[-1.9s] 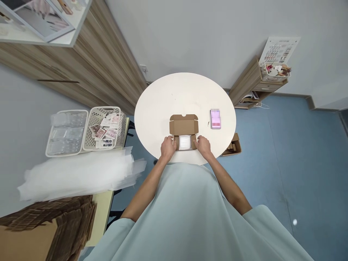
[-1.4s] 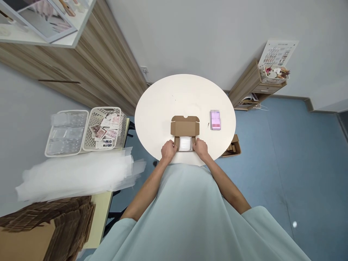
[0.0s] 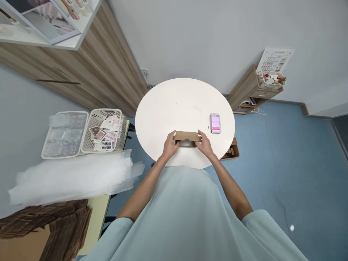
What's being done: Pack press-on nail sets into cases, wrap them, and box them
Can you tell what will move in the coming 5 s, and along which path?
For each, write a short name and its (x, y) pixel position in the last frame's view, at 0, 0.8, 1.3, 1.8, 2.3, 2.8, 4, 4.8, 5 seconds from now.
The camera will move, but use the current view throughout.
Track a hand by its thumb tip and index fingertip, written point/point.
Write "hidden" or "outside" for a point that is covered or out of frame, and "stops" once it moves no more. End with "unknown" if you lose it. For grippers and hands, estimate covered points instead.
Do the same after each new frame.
small brown cardboard mailer box: (187, 139) (187, 141) (187, 145) (187, 145) (187, 142) (188, 144) (188, 147) (190, 151) (191, 153)
left hand: (178, 141)/(176, 130) (175, 151)/(178, 145) (175, 156)/(179, 149) (176, 154)/(177, 148) (176, 152)/(176, 145) (178, 145)/(176, 143) (178, 147)/(178, 145) (180, 157)/(178, 154) (183, 162)/(181, 158)
right hand: (196, 140)/(197, 130) (199, 150)/(197, 146) (197, 156)/(196, 151) (198, 154)/(196, 150) (198, 151)/(197, 147) (201, 144)/(199, 145) (200, 146)/(198, 144) (202, 154)/(201, 149) (203, 157)/(202, 152)

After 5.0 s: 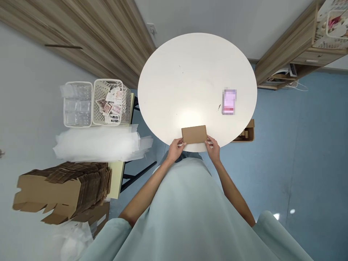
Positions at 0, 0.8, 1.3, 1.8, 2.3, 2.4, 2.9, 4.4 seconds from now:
small brown cardboard mailer box: (194, 135) (202, 152) (230, 170) (256, 162) (279, 145) (278, 143) (276, 136) (259, 121)
left hand: (184, 143)/(184, 138) (193, 160)/(190, 152) (219, 173)/(216, 166) (245, 162)/(241, 158) (267, 147)/(262, 146) (266, 145)/(261, 144) (264, 138)/(262, 137) (256, 132)/(255, 131)
right hand: (206, 141)/(206, 135) (216, 162)/(216, 155) (244, 185)/(243, 180) (275, 175)/(270, 173) (299, 153)/(294, 154) (297, 150)/(293, 151) (290, 143)/(290, 141) (261, 125)/(262, 124)

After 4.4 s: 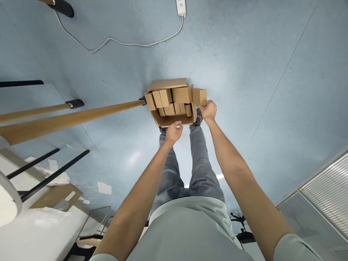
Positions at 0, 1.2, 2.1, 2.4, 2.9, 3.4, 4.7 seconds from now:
small brown cardboard mailer box: (200, 97) (186, 100) (186, 100) (186, 100) (186, 100) (186, 100) hidden
left hand: (181, 126)/(183, 122) (159, 133)/(161, 129) (80, 222)/(100, 195) outside outside unknown

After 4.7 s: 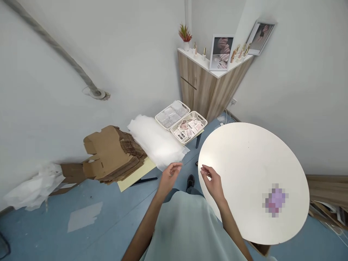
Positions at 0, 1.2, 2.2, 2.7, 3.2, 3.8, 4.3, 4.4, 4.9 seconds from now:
card of pink press-on nails: hidden hidden (234, 183) (230, 179) (221, 172) (221, 170) (218, 171) (219, 171) (221, 170)
left hand: (181, 167)/(182, 166) (184, 129)/(185, 129) (234, 178)/(231, 180) (232, 177)/(234, 175) (223, 174)/(224, 166) (218, 167)/(218, 161) (218, 168)/(224, 169) (219, 169)/(224, 168) (222, 172)/(222, 165)
right hand: (202, 171)/(201, 166) (200, 162)/(201, 161) (238, 192)/(233, 194) (233, 187)/(226, 189) (220, 179)/(220, 181) (227, 178)/(223, 181) (223, 177)/(217, 180) (223, 176)/(218, 179) (219, 174)/(218, 178)

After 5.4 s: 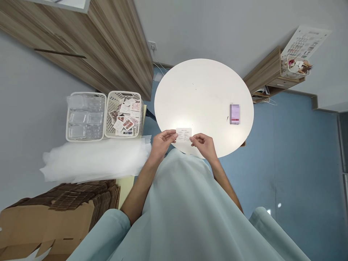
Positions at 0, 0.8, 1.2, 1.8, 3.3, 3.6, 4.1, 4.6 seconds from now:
card of pink press-on nails: (184, 136) (186, 139) (186, 145) (185, 141) (187, 136) (184, 136) (176, 137) (172, 137)
left hand: (179, 134)/(177, 132) (180, 138)/(180, 145) (183, 138)/(182, 144) (182, 135)/(179, 129) (189, 145)/(185, 140) (186, 143)/(179, 132) (177, 140)/(174, 135) (169, 140)/(167, 134)
right hand: (190, 137)/(192, 140) (194, 135)/(195, 138) (194, 142)/(193, 145) (191, 148)/(191, 149) (193, 133)/(191, 132) (185, 138)/(187, 138) (180, 136)/(180, 136) (177, 134)/(179, 134)

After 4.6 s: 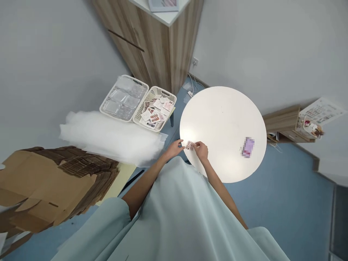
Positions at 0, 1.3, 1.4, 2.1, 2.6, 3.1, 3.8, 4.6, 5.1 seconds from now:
card of pink press-on nails: (190, 146) hidden hidden (182, 146) (182, 146) hidden hidden hidden hidden
clear plastic nail case: hidden (112, 106) (112, 106) (112, 107) (128, 122) (178, 131) (209, 150) (207, 151) (204, 148)
left hand: (187, 147)/(185, 141) (107, 131)/(110, 128) (106, 131)/(109, 128) (105, 136)/(107, 133) (121, 132)/(122, 129) (177, 134)/(174, 133) (209, 145)/(206, 142) (205, 148)/(199, 142) (202, 153)/(198, 137)
right hand: (193, 144)/(195, 144) (112, 115)/(110, 110) (114, 116)/(112, 110) (113, 116)/(113, 108) (127, 127)/(132, 118) (175, 138)/(182, 134) (211, 152)/(211, 148) (203, 159)/(210, 144) (202, 156)/(205, 145)

